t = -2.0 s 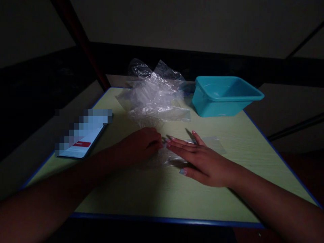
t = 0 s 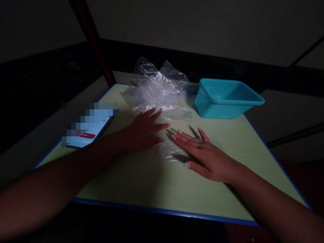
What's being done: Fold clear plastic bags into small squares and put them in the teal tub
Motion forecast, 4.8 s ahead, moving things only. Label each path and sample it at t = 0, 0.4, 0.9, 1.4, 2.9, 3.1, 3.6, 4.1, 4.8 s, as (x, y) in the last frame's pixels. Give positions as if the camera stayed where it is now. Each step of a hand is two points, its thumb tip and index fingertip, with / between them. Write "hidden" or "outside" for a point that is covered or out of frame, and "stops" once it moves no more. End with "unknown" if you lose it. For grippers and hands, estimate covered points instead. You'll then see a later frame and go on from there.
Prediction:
left hand: (163, 141)/(168, 126) (163, 149)/(173, 137) (175, 169)/(172, 137) (176, 165)/(172, 135) (161, 149)/(151, 141) (163, 151)/(153, 144) (164, 143)/(164, 138) (165, 154)/(171, 136) (171, 162)/(172, 135)
right hand: (182, 164)/(172, 136) (189, 153)/(183, 130) (187, 154)/(184, 127) (186, 155)/(182, 130) (187, 154)/(183, 131) (187, 154)/(182, 132) (188, 155)/(182, 132) (188, 154)/(183, 132) (197, 136)/(195, 125)

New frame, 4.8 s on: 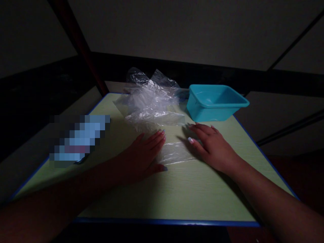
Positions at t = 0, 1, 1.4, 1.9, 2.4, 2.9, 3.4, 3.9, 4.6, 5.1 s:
clear plastic bag: (174, 153) (179, 151) (179, 152) (180, 150) (180, 149) (180, 150) (181, 149) (183, 149) (182, 148) (181, 144)
left hand: (166, 169)/(167, 140) (168, 186)/(175, 153) (168, 190)/(178, 158) (170, 192)/(178, 157) (169, 193)/(178, 158) (169, 192)/(178, 158) (172, 194)/(177, 159) (173, 195)/(178, 159) (174, 197)/(179, 159) (172, 183)/(177, 155)
right hand: (190, 140)/(188, 129) (202, 146)/(205, 144) (204, 145)/(209, 147) (202, 133)/(206, 139) (202, 131)/(205, 137) (201, 133)/(204, 134) (209, 128)/(211, 132) (208, 120)/(214, 130) (216, 118)/(201, 121) (201, 126)/(205, 124)

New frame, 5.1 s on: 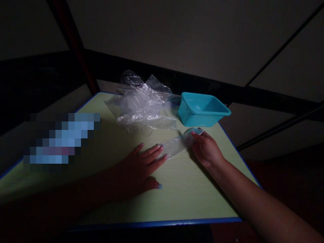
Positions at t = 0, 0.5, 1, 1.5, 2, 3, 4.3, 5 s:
clear plastic bag: (172, 147) (171, 147) (172, 147) (172, 147) (172, 148) (168, 147) (155, 155) (155, 157)
left hand: (161, 186)/(167, 158) (161, 186)/(167, 158) (162, 187)/(167, 159) (162, 187)/(167, 159) (162, 188)/(168, 160) (164, 176)/(169, 151) (152, 134)/(152, 141) (158, 145)/(153, 143)
right hand: (191, 131)/(194, 129) (188, 133)/(187, 128) (184, 135)/(187, 128) (184, 135)/(184, 128) (178, 143)/(184, 127) (176, 153)/(174, 121) (169, 154)/(158, 132) (166, 156)/(152, 139)

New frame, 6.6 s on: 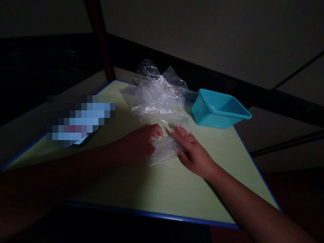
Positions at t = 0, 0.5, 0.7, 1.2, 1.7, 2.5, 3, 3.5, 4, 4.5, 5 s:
clear plastic bag: (164, 151) (163, 152) (163, 152) (165, 149) (167, 153) (168, 149) (168, 148) (170, 151) (167, 149) (166, 146) (169, 145)
left hand: (153, 148)/(161, 139) (151, 148)/(161, 140) (155, 144)/(163, 134) (169, 157)/(169, 130) (175, 167)/(179, 134) (172, 184)/(181, 152) (169, 171)/(179, 152) (163, 160)/(176, 151) (166, 178)/(165, 143) (179, 206)/(186, 153) (172, 171)/(166, 138)
right hand: (180, 150)/(170, 130) (182, 151)/(164, 139) (181, 151)/(163, 140) (180, 151)/(162, 143) (178, 150)/(169, 131) (185, 151)/(179, 130) (183, 160)/(176, 138) (179, 164)/(175, 139) (175, 172)/(170, 146) (164, 179)/(167, 144) (165, 168)/(171, 137)

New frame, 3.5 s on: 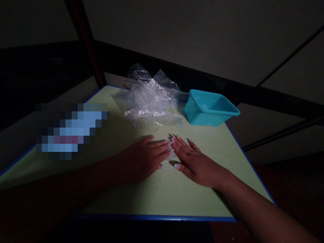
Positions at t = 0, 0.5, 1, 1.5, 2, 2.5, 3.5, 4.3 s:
clear plastic bag: (165, 153) (162, 151) (161, 148) (163, 146) (167, 147) (166, 146) (163, 145) (163, 145)
left hand: (159, 162)/(171, 152) (163, 180)/(160, 145) (176, 206)/(181, 153) (168, 173)/(161, 141) (169, 170)/(165, 143) (168, 162)/(167, 135) (180, 183)/(178, 145) (172, 172)/(166, 144)
right hand: (175, 165)/(170, 141) (171, 173)/(165, 147) (161, 182)/(162, 146) (161, 170)/(166, 139) (165, 165)/(171, 139) (161, 173)/(169, 140) (163, 171)/(170, 140) (164, 171)/(172, 140)

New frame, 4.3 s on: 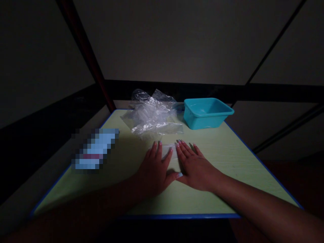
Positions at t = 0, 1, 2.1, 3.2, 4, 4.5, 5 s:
left hand: (179, 175)/(171, 150) (186, 179)/(183, 151) (172, 168)/(165, 147) (176, 172)/(173, 150) (171, 169)/(173, 150) (170, 170)/(172, 151) (172, 175)/(174, 154)
right hand: (172, 176)/(176, 146) (177, 177)/(170, 150) (169, 190)/(168, 153) (174, 165)/(170, 145) (180, 169)/(172, 154) (181, 172)/(172, 157) (182, 178)/(172, 156)

